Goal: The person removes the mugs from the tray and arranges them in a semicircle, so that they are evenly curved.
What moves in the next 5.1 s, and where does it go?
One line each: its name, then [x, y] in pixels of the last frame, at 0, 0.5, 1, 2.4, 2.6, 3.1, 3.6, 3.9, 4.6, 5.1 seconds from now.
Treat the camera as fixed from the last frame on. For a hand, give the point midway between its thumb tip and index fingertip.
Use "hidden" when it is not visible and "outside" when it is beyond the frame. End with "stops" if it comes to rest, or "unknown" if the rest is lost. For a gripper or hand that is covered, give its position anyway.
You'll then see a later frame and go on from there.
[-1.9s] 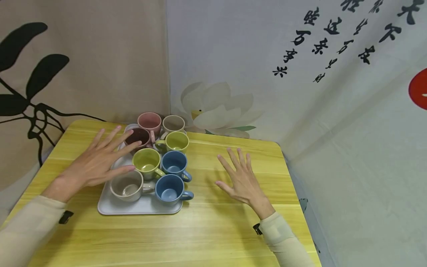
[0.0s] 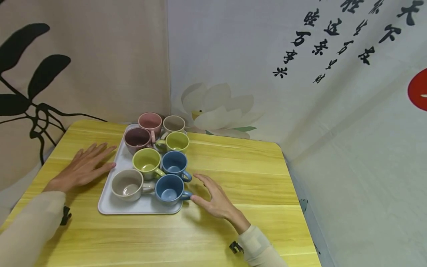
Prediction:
blue mug: [171, 191] [171, 191] [171, 191] [170, 190] [170, 190] [174, 193] [191, 192] [200, 192] [220, 182] [232, 178]
right hand: [189, 185] [188, 189] [187, 190] [183, 198] [183, 198] [187, 201] [202, 202] [210, 202] [226, 195] [236, 194]

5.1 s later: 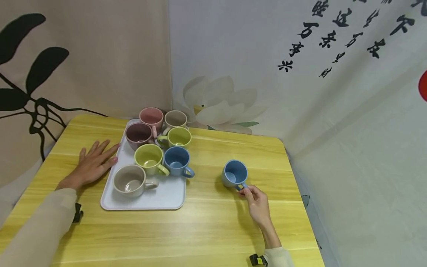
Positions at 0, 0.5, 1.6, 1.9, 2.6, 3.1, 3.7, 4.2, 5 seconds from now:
blue mug: [235, 174] [249, 171] [296, 184] [300, 190] [299, 195] stops
right hand: [239, 190] [250, 187] [275, 189] [277, 191] [275, 193] [276, 193] [276, 194] [251, 182] [210, 175]

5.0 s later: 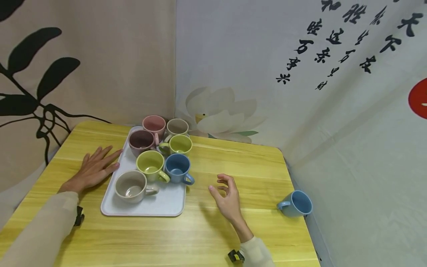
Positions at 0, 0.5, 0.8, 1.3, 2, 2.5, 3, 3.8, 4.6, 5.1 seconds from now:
blue mug: [177, 168] [177, 168] [177, 168] [177, 168] [177, 168] [178, 168] [178, 168] [187, 167] [204, 167] [220, 167]
right hand: [210, 182] [196, 184] [188, 185] [183, 182] [182, 180] [183, 180] [184, 181] [192, 183] [208, 182] [222, 182]

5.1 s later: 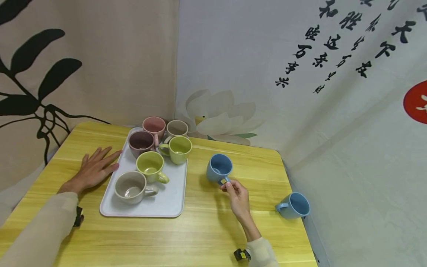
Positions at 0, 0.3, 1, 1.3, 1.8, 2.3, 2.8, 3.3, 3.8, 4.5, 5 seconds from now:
blue mug: [220, 168] [230, 167] [247, 165] [255, 165] [269, 169] [281, 175] [286, 179] [285, 183] stops
right hand: [221, 183] [230, 183] [242, 180] [247, 179] [257, 181] [266, 184] [269, 185] [267, 186] [266, 187] [269, 187] [265, 184]

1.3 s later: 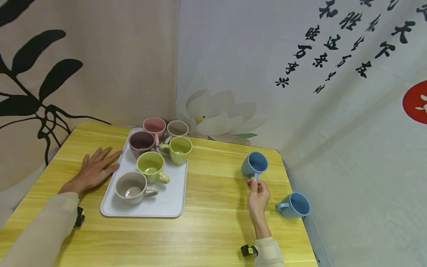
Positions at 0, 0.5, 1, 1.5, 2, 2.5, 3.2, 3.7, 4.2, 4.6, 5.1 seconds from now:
blue mug: [255, 165] [269, 169] [281, 175] [286, 179] [286, 183] stops
right hand: [248, 179] [258, 181] [267, 184] [269, 185] [267, 186] [267, 187] [269, 187] [265, 184] [239, 176] [222, 174] [200, 175]

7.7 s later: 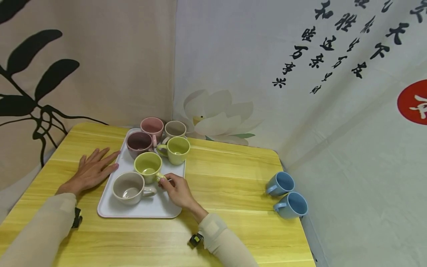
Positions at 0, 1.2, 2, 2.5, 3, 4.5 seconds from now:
yellow-green mug: [148, 167] [160, 171] [190, 172] [211, 169] [230, 162] [266, 163]
right hand: [156, 180] [168, 184] [197, 188] [215, 183] [230, 177] [255, 172]

